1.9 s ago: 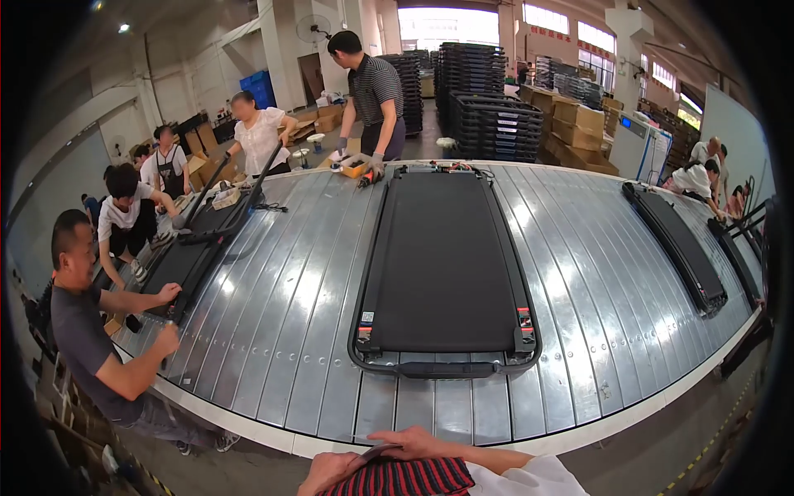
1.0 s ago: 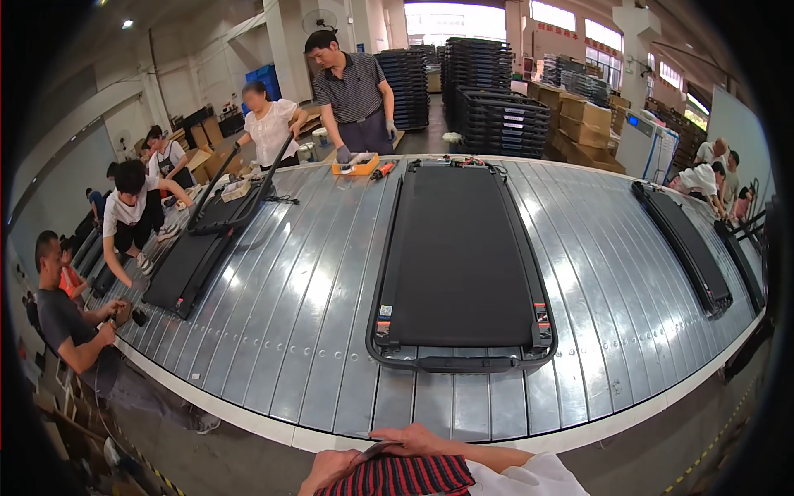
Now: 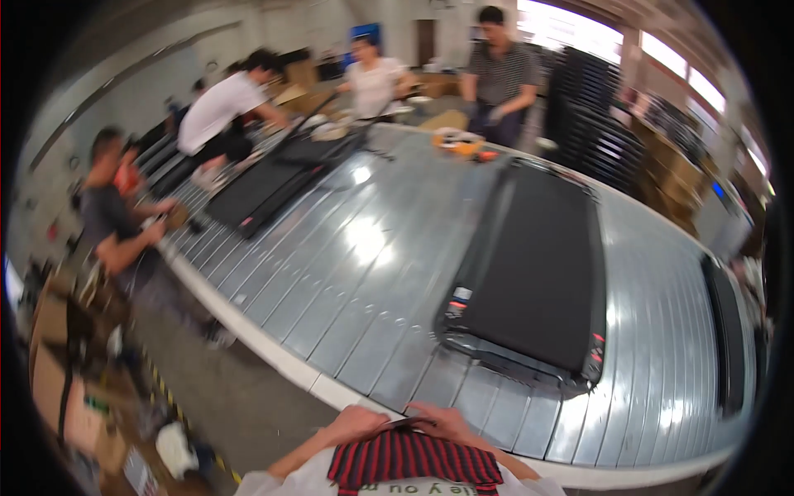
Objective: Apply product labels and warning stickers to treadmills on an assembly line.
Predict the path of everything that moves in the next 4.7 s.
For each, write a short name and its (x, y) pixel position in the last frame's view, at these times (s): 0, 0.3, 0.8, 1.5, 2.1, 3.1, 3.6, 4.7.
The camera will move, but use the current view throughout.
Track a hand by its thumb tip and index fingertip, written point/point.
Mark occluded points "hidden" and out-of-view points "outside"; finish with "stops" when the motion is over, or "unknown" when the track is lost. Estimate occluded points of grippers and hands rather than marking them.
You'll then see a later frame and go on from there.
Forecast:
bunch of sticker sheets: (404, 422) (401, 416) (395, 414) (388, 410) (358, 406) (347, 400) (334, 394) (320, 386)
left hand: (387, 429)/(383, 427) (383, 423)/(374, 423) (373, 421)/(367, 420) (366, 418)/(361, 417) (343, 412)/(340, 411) (333, 405)/(331, 404) (321, 399)/(319, 399) (308, 392)/(304, 391)
right hand: (412, 425)/(407, 404) (408, 420)/(405, 400) (403, 416)/(398, 396) (397, 413)/(391, 394) (371, 408)/(363, 388) (359, 403)/(353, 382) (346, 397)/(341, 377) (331, 390)/(327, 369)

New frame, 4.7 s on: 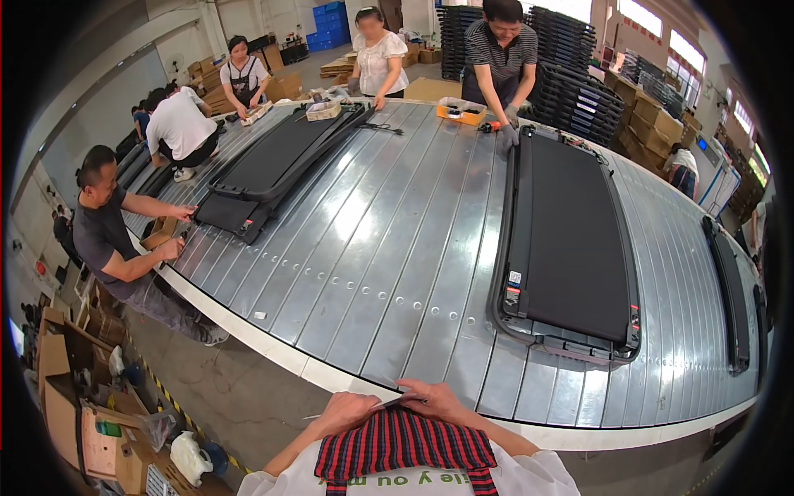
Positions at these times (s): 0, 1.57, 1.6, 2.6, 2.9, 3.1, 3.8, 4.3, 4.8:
bunch of sticker sheets: (391, 402) (346, 390) (344, 389) (260, 409) (224, 397) (207, 380) (196, 304) (207, 274) (197, 249)
red and black warning sticker: hidden hidden hidden (255, 388) (215, 373) (199, 358) (211, 288) (232, 264) (240, 264)
left hand: (379, 410)/(372, 409) (341, 410)/(345, 405) (339, 410)/(343, 405) (254, 419)/(260, 414) (222, 404)/(227, 400) (206, 384)/(211, 383) (187, 305)/(191, 303) (198, 271)/(202, 273) (193, 241)/(197, 243)
right hand: (404, 404)/(398, 382) (367, 403)/(360, 381) (365, 403)/(359, 380) (272, 412)/(259, 390) (231, 397)/(217, 377) (211, 378)/(202, 361) (212, 303)/(209, 286) (231, 272)/(233, 269) (239, 266)/(241, 268)

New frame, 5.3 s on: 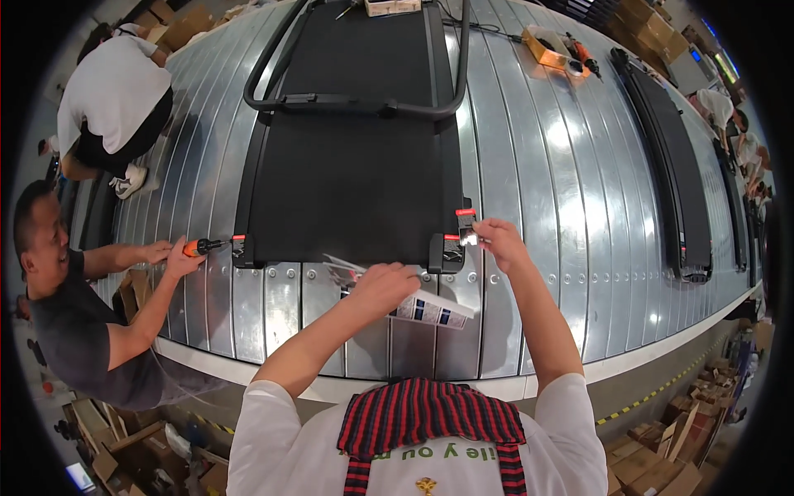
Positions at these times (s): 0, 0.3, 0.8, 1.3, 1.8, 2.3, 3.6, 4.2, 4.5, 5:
bunch of sticker sheets: (409, 301) (414, 279) (414, 280) (413, 280) (415, 282) (413, 282) (238, 320) (184, 349) (179, 348) (158, 351)
red and black warning sticker: (466, 226) (450, 216) (453, 217) (453, 215) (454, 214) stops
left hand: (403, 293)/(406, 288) (417, 266)/(420, 261) (421, 263)/(424, 258) (421, 259)/(424, 256) (428, 253)/(428, 251) (430, 253)/(431, 250) (197, 303)/(209, 275) (172, 350)/(187, 332) (169, 350)/(181, 331) (156, 351)/(174, 331)
right hand: (477, 223)/(474, 227) (459, 213)/(460, 216) (459, 215)/(461, 219) (461, 214)/(461, 218) (462, 214)/(461, 219) (461, 216)/(473, 209) (278, 320)/(275, 306) (191, 356)/(192, 340) (185, 348)/(185, 334) (159, 355)/(153, 346)

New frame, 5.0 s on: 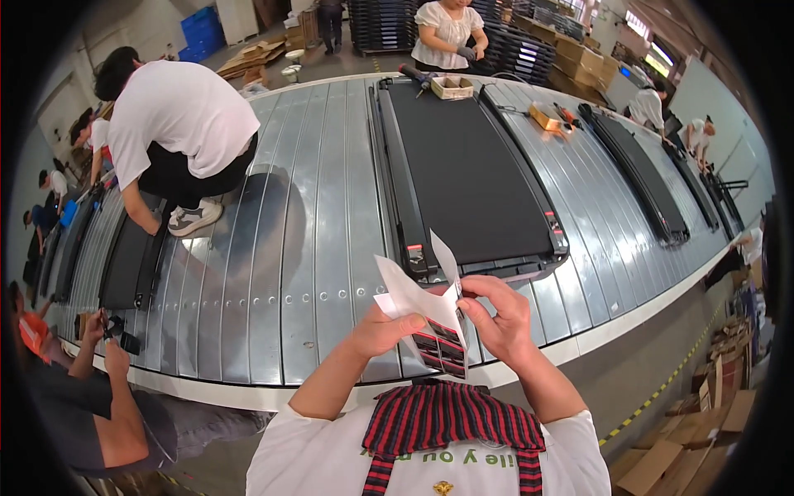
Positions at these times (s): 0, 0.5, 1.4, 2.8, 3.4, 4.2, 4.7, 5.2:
bunch of sticker sheets: (428, 316) (414, 332) (396, 347) (433, 299) (451, 299) (360, 311) (366, 295) (366, 288)
blue and white QR code label: hidden hidden hidden (420, 311) (417, 270) (415, 240) stops
left hand: (423, 318)/(440, 295) (405, 337)/(420, 315) (384, 349)/(406, 321) (436, 302)/(439, 286) (441, 294)/(435, 290) (382, 306)/(386, 304) (389, 289)/(395, 286) (391, 279)/(394, 278)
right hand: (462, 300)/(467, 284) (434, 327)/(433, 307) (415, 332)/(416, 317) (437, 305)/(432, 295) (473, 305)/(475, 302) (423, 241)/(424, 245) stops

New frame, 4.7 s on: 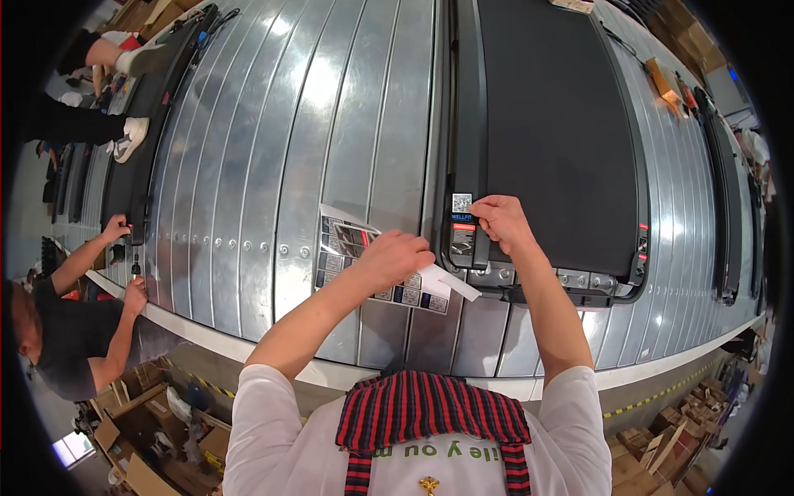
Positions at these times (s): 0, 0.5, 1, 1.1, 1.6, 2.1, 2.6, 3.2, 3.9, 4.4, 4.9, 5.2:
bunch of sticker sheets: (382, 267) (385, 259) (390, 257) (391, 257) (389, 251) (378, 266) (350, 306) (248, 325) (243, 327) (300, 373) (344, 390) (341, 376)
left hand: (415, 265)/(424, 262) (420, 254)/(425, 253) (429, 250)/(434, 246) (432, 250)/(436, 246) (441, 246)/(440, 243) (418, 264)/(415, 264) (291, 295)/(295, 278) (210, 304)/(219, 276) (210, 309)/(230, 287) (280, 386)/(300, 354) (337, 395)/(352, 359) (341, 378)/(353, 343)
right hand: (471, 208)/(471, 211) (475, 209)/(475, 211) (475, 208)/(475, 212) (475, 209)/(475, 213) (475, 205)/(476, 209) (463, 236)/(465, 222) (420, 247)/(414, 242) (330, 321)/(338, 305) (273, 343)/(271, 338) (320, 382)/(333, 370) (367, 391)/(372, 379) (365, 378)/(367, 364)

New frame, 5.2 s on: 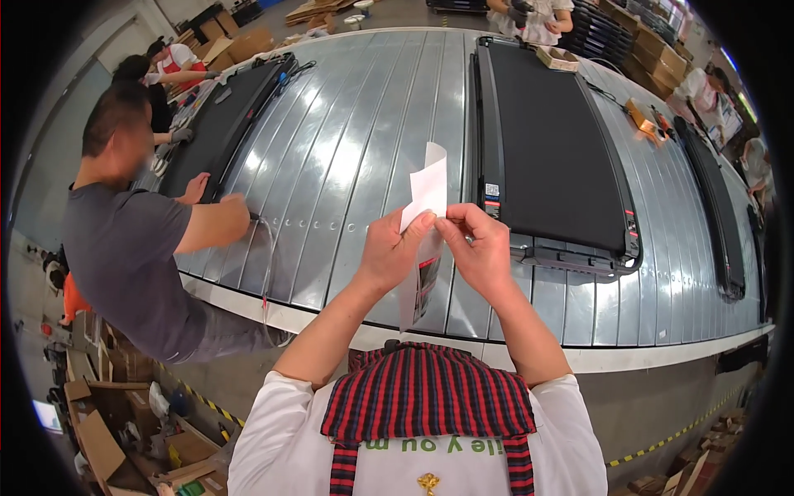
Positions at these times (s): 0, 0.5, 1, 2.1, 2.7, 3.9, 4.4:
bunch of sticker sheets: (423, 229) (397, 235) (392, 233) (384, 271) (363, 276) (349, 284) (340, 288)
red and black warning sticker: hidden (425, 220) (402, 217) (429, 210) (390, 230) (355, 251) (337, 255)
left hand: (428, 215)/(431, 214) (390, 210)/(394, 209) (382, 199)/(388, 200) (367, 256)/(369, 248) (346, 267)/(347, 263) (341, 284)/(339, 281) (328, 290)/(328, 287)
right hand: (443, 220)/(445, 213) (438, 207)/(430, 210) (400, 222)/(396, 210) (426, 256)/(434, 218) (397, 273)/(398, 236) (357, 275)/(353, 249) (344, 280)/(339, 255)

